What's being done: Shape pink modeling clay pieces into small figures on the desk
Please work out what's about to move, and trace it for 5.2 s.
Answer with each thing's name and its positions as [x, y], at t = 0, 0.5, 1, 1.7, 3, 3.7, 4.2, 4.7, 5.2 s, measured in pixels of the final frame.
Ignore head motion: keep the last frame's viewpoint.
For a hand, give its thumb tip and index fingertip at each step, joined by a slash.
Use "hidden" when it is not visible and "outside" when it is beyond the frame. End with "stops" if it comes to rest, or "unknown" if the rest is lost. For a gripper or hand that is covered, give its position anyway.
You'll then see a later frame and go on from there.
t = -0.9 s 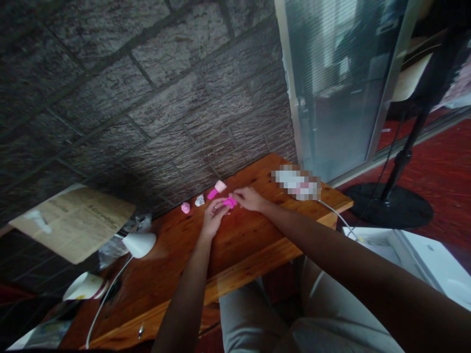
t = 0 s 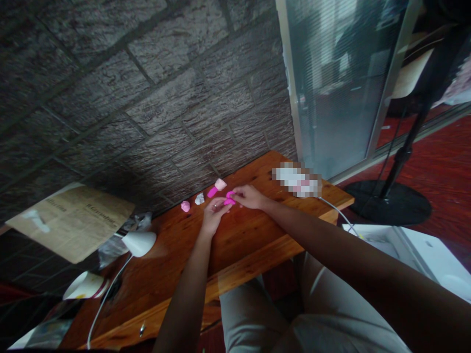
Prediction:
left hand: [232, 205]/[226, 201] [233, 206]/[228, 202] [229, 201]/[224, 199] [233, 207]/[232, 204] [235, 207]/[236, 210] [232, 203]/[238, 207] stops

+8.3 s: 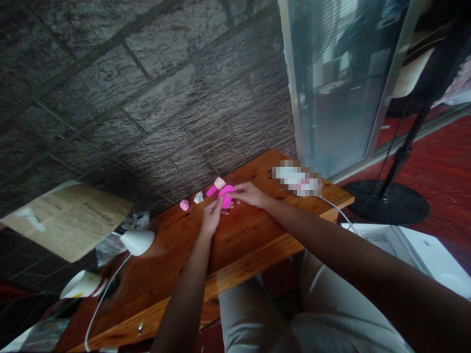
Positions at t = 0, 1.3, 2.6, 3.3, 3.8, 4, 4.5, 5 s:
left hand: [223, 197]/[231, 201] [224, 198]/[226, 200] [228, 200]/[231, 202] [231, 202]/[232, 207] [231, 202]/[234, 207] [232, 203]/[234, 207] [235, 205]/[235, 209] [235, 206]/[235, 208]

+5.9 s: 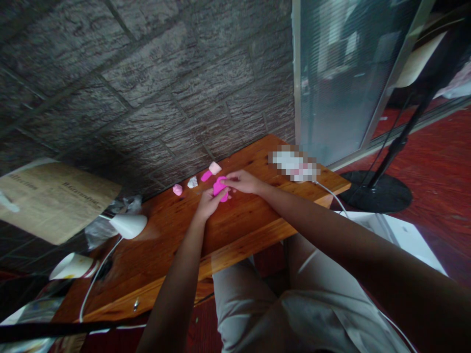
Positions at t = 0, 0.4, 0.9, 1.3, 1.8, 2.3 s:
left hand: [230, 190]/[230, 193] [230, 189]/[229, 193] [229, 190]/[228, 194] [225, 186]/[228, 191] [221, 182]/[228, 191] [222, 182]/[227, 192]
right hand: [218, 183]/[223, 189] [218, 184]/[224, 190] [218, 184]/[224, 189] [219, 183]/[224, 190] [220, 177]/[225, 184] [220, 174]/[226, 183]

